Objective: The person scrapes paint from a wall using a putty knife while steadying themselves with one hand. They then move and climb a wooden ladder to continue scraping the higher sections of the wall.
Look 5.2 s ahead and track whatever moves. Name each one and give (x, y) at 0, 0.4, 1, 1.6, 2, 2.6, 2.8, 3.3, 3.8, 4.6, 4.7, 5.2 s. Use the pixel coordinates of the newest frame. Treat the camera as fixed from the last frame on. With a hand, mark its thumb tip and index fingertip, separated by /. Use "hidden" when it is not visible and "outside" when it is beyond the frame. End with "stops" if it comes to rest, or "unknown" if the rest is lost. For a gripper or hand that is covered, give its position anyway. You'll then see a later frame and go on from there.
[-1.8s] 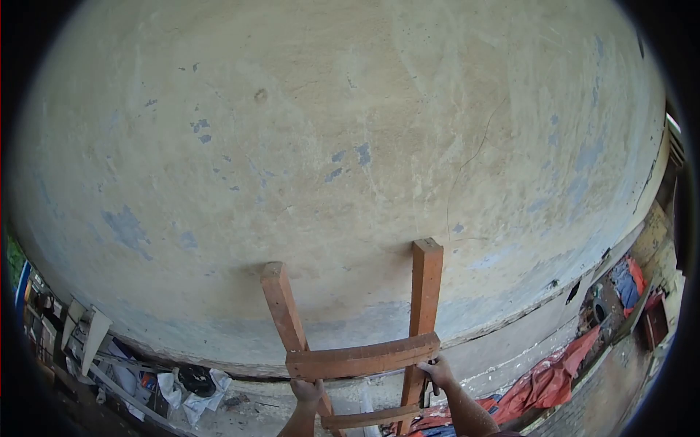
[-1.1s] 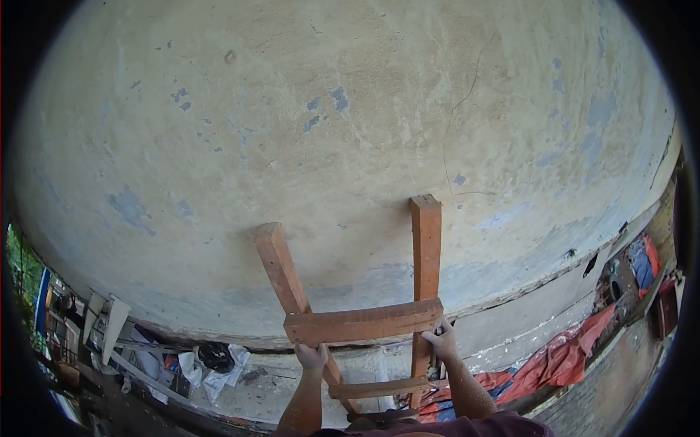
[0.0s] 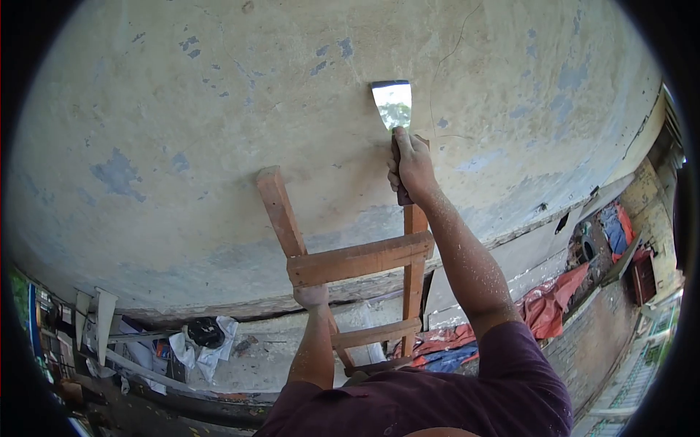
putty knife with dark handle: (397, 131) (373, 121) (366, 107) (343, 21) (323, 34) outside outside outside (477, 57) (472, 88) (477, 38) (461, 52)
left hand: (311, 277)/(306, 272) (308, 273)/(304, 264) (300, 274)/(303, 268) (307, 272)/(307, 269) (310, 273)/(303, 269) (319, 274)/(305, 269) (321, 273)/(308, 269) (308, 275)/(306, 269) (318, 275)/(314, 270) (305, 276)/(290, 264) (297, 267)/(275, 251) (289, 200)/(263, 195)
right hand: (398, 121)/(394, 146) (374, 104)/(370, 131) (367, 114)/(369, 101) (342, 59)/(348, 28) (323, 58)/(326, 28) (323, 2)/outside outside outside (474, 88)/(479, 67) (468, 108)/(476, 87) (473, 65)/(480, 44) (456, 77)/(462, 48)

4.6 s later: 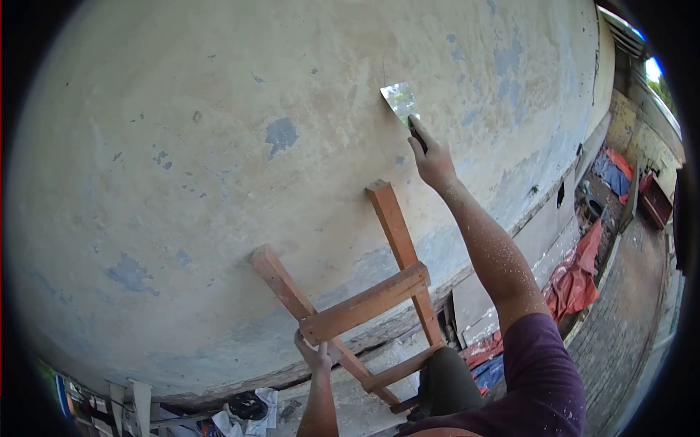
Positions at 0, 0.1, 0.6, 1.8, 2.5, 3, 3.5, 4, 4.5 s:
putty knife with dark handle: (410, 119) (396, 73) (385, 94) hidden outside hidden hidden hidden outside
left hand: (320, 333)/(303, 325) (308, 327)/(285, 317) (284, 271)/(261, 271) (275, 262)/(270, 260) (285, 273)/(275, 274) (278, 262)/(276, 271) (280, 288)/(285, 296) (280, 260)/(283, 266) (282, 269)/(272, 272)
right hand: (413, 139)/(414, 116) (400, 100)/(401, 77) (389, 118)/(385, 89) outside outside unknown

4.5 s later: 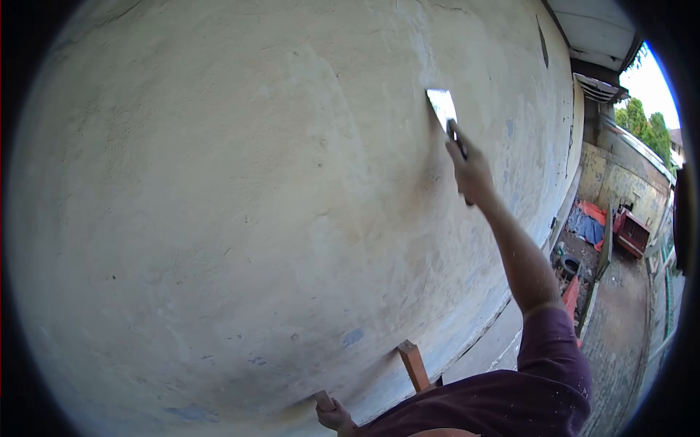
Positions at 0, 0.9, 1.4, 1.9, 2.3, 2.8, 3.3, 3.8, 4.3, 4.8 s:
putty knife with dark handle: (452, 127) (494, 106) (463, 145) (440, 188) (467, 133) (432, 138) (292, 9) outside (196, 33) outside
left hand: (333, 401)/(323, 402) (335, 377)/(326, 380) (332, 397)/(321, 400) (332, 397)/(319, 400) (333, 396)/(322, 399) (328, 398)/(329, 402) (322, 401)/(329, 405) (325, 398)/(332, 404) (324, 397)/(328, 399) (328, 404)/(337, 405)
right hand: (449, 136)/(451, 115) (492, 120)/(492, 107) (464, 168)/(464, 149) (441, 211)/(446, 188) (463, 157)/(467, 144) (437, 166)/(436, 139) (291, 28)/(293, 9) (192, 12)/outside (191, 48)/(198, 20) outside

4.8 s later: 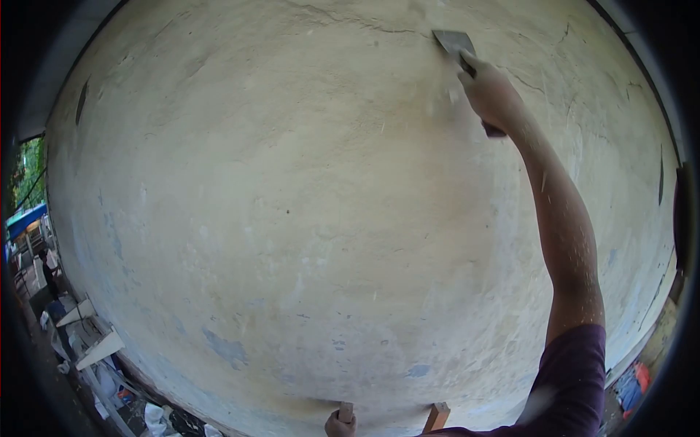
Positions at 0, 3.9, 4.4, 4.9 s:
putty knife with dark handle: (467, 64) hidden hidden (620, 133)

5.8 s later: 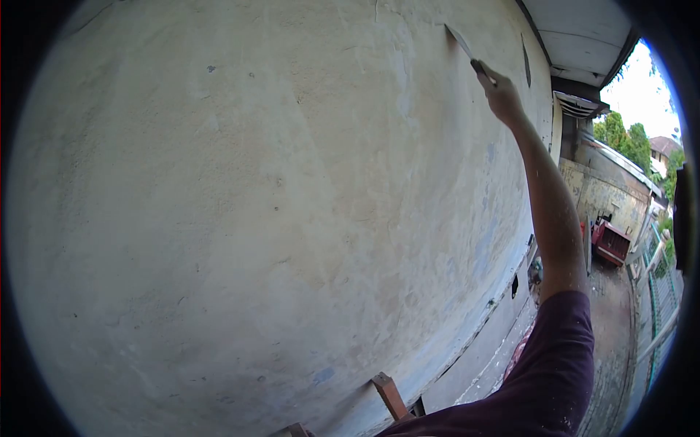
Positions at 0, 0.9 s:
putty knife with dark handle: (474, 62) (282, 358)
left hand: (309, 430)/(302, 428) (314, 422)/(278, 396)
right hand: (479, 77)/(478, 67) (291, 396)/(290, 386)

